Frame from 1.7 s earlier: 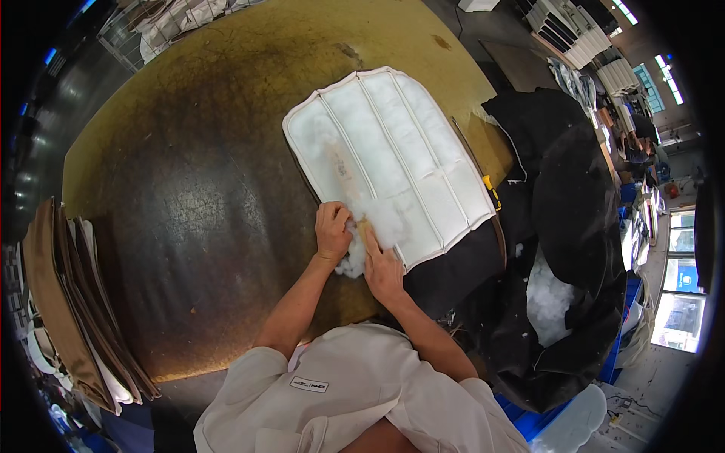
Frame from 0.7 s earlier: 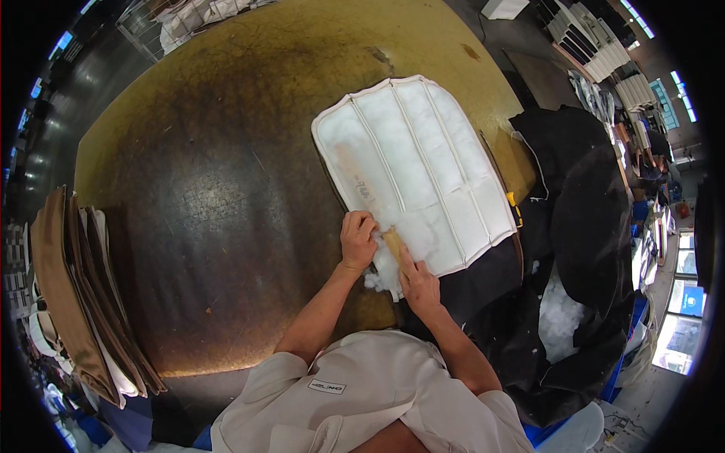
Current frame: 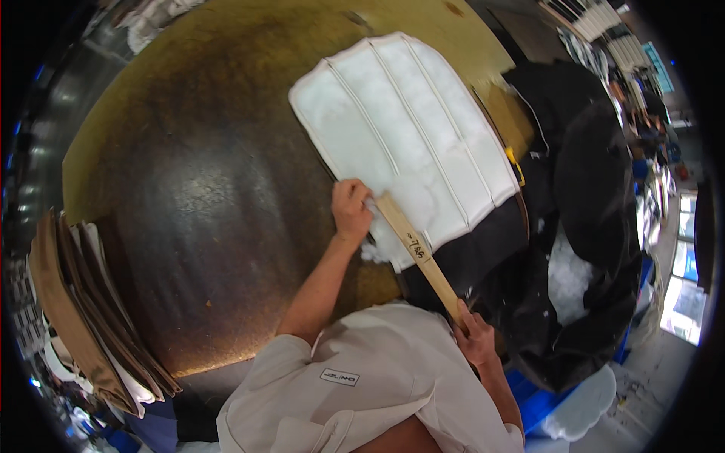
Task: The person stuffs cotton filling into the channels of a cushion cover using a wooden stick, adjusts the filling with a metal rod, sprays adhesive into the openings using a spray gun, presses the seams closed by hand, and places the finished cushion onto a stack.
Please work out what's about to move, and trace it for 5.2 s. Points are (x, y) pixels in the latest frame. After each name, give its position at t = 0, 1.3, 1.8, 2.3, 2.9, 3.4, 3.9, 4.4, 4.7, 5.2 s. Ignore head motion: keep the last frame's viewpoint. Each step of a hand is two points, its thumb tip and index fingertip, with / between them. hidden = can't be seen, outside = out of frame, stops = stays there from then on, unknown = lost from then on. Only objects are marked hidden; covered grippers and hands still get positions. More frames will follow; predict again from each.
flat wooden stick: (424, 260) (426, 266) (387, 200) (389, 204) (393, 210) (416, 279) (393, 217) (398, 229) (390, 182) (397, 186)
white channeled cushion cover: (406, 149) (408, 151) (406, 145) (404, 147) (407, 147) (407, 148) (409, 150) (408, 151) (419, 132) (421, 134)
clump of white cotton filling: (391, 221) (386, 222) (381, 222) (377, 220) (380, 216) (388, 213) (388, 207) (385, 197) (391, 158) (400, 164)
left hand: (362, 203)/(368, 197) (361, 202)/(372, 191) (367, 201)/(371, 197) (366, 202)/(368, 200) (368, 206)/(371, 202) (361, 193)/(362, 176) (362, 199)/(369, 191) (359, 201)/(367, 196) (358, 198)/(364, 193) (377, 190)/(358, 167)
right hand: (458, 326)/(462, 300) (458, 333)/(461, 310) (406, 259)/(411, 230) (431, 261)/(426, 235) (431, 266)/(428, 239) (454, 346)/(456, 324) (405, 272)/(411, 246) (415, 290)/(421, 265) (395, 242)/(406, 213) (405, 241)/(413, 213)

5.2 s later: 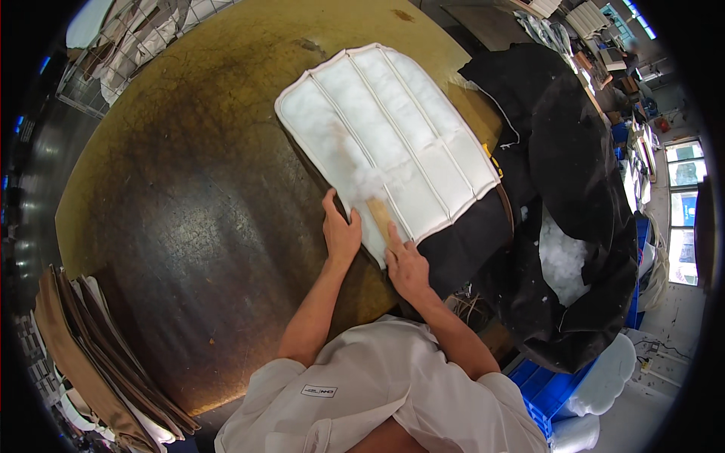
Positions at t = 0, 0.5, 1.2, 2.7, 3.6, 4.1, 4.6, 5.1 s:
flat wooden stick: (373, 202) (388, 243) (411, 273) (375, 221) (394, 249) (423, 272) (390, 242) (398, 252)
white channeled cushion cover: (387, 147) (386, 152) (385, 155) (384, 161) (384, 163) (382, 160) (381, 160) (376, 159)
clump of white cotton filling: (368, 181) (361, 199) (361, 200) (363, 190) hidden hidden hidden hidden
left hand: (353, 209)/(332, 190) (352, 217)/(330, 200) (353, 216)/(323, 196) (352, 230)/(325, 207) (351, 234)/(321, 210) (348, 223)/(319, 191) (342, 218)/(319, 197) (337, 221)/(318, 198)
right hand: (389, 254)/(392, 225) (420, 303)/(421, 277) (452, 342)/(455, 317) (398, 279)/(402, 252) (436, 301)/(432, 277) (462, 331)/(463, 307) (430, 292)/(426, 268) (436, 306)/(435, 284)

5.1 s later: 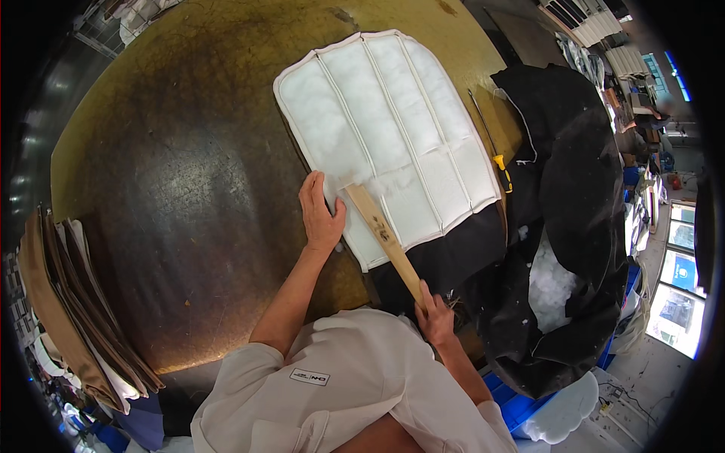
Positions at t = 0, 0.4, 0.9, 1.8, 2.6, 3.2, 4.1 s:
flat wooden stick: (391, 243) (399, 254) (404, 271) (400, 263) (372, 215) (397, 252) (372, 218)
left hand: (336, 200)/(321, 174) (339, 196)/(333, 170) (384, 192)/(383, 168) (353, 192)/(356, 181) (349, 206)/(351, 186) (349, 191)/(356, 178) (337, 229)/(337, 222)
right hand: (418, 306)/(422, 284) (421, 326)/(431, 301) (432, 341)/(441, 319) (420, 336)/(430, 313) (386, 284)/(395, 259) (414, 329)/(427, 305) (389, 276)/(397, 249)

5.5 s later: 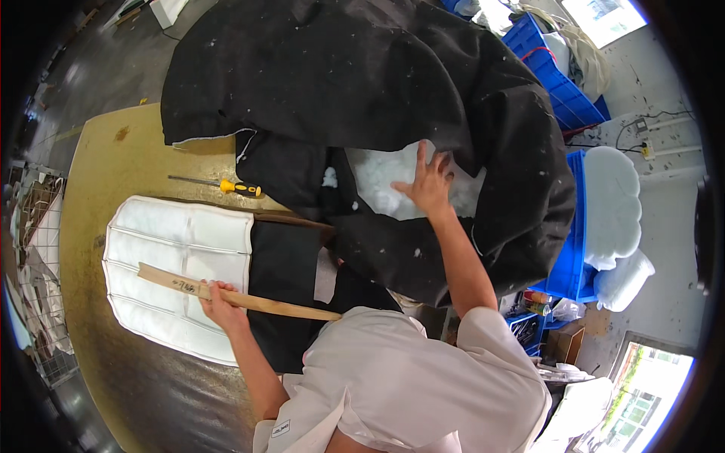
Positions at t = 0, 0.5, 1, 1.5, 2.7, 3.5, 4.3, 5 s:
flat wooden stick: (232, 298) (213, 264) (213, 264) (213, 264) (196, 276) (233, 344) (250, 348) (238, 340)
large handful of white cotton filling: hidden (386, 182) (483, 185) (296, 229) (214, 322) (217, 331) (217, 325) (222, 335)
left hand: (212, 281)/(206, 277) (243, 231)/(210, 207) (377, 203)/(382, 192) (264, 239)/(264, 214) (218, 331)/(207, 318) (208, 325)/(200, 320) (190, 325)/(176, 311) (197, 334)/(188, 326)
right hand: (391, 190)/(417, 150) (407, 200)/(399, 182) (468, 179)/(451, 167) (296, 240)/(282, 232) (269, 293)/(240, 267) (312, 357)/(285, 342) (328, 353)/(298, 343) (299, 348)/(276, 337)

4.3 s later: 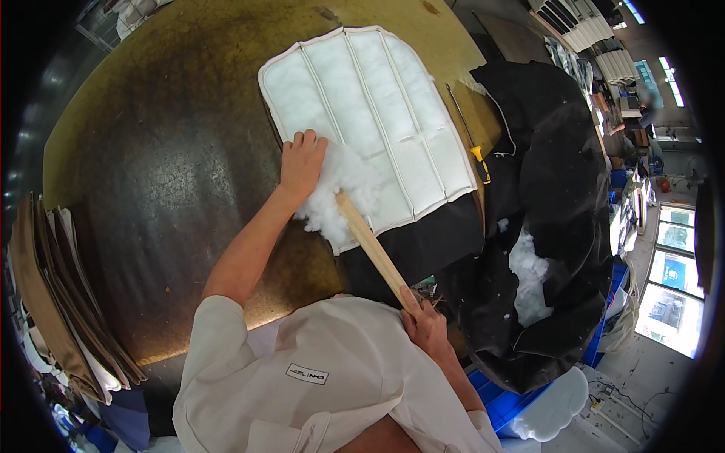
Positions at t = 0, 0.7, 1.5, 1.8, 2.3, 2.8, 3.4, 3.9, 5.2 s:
flat wooden stick: (376, 251) (363, 232) (379, 254) (356, 220) (356, 228) (381, 251) (369, 241) (380, 241) (384, 247)
white channeled cushion cover: (367, 136) (364, 143) (360, 146) stops
large handful of white cotton filling: (338, 195) (340, 208) (337, 208) (343, 211) (343, 212) (347, 202) (341, 204) (346, 200) (340, 206)
left hand: (313, 163)/(323, 140) (313, 177)/(324, 164) (328, 218)/(327, 204) (329, 218)/(329, 207) (327, 220)/(322, 202) (320, 203)/(329, 182) (327, 230)/(325, 212) (331, 215)/(327, 200) (329, 233)/(333, 223)
right hand: (403, 315)/(405, 288) (378, 287)/(381, 262) (408, 317)/(409, 291) (371, 275)/(373, 249) (375, 285)/(379, 258) (422, 322)/(423, 296) (398, 284)/(393, 263) (420, 306)/(420, 279) (411, 314)/(413, 287)

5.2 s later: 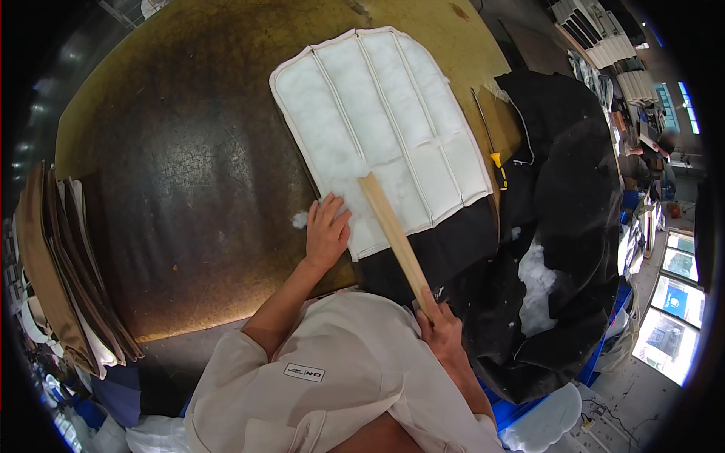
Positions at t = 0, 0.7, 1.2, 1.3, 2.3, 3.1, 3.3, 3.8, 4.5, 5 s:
flat wooden stick: (399, 241) (386, 248) (378, 239) (385, 251) (359, 146) (343, 137) (339, 132) (409, 131) (576, 289) (496, 213)
white channeled cushion cover: (381, 142) (381, 142) (380, 142) (380, 143) (388, 140) (387, 138) (385, 140) (385, 140) (385, 140) (395, 138)
large handful of white cotton filling: (357, 198) (360, 192) (361, 186) (362, 185) (360, 185) (355, 182) (353, 208) (326, 243) (526, 280) hidden
left hand: (344, 224)/(349, 214) (344, 223)/(348, 213) (343, 223)/(349, 211) (343, 223)/(348, 212) (366, 199)/(347, 161) (348, 190)/(343, 178) (353, 214)/(348, 207) (332, 250)/(336, 242) (517, 293)/(529, 282) (409, 211)/(403, 196)
right hand: (419, 312)/(424, 285) (407, 314)/(412, 289) (393, 299)/(399, 272) (398, 317)/(405, 291) (369, 177)/(366, 174) (348, 163)/(340, 159) (351, 161)/(341, 157) (401, 173)/(399, 166) (529, 318)/(532, 311) (489, 257)/(494, 236)

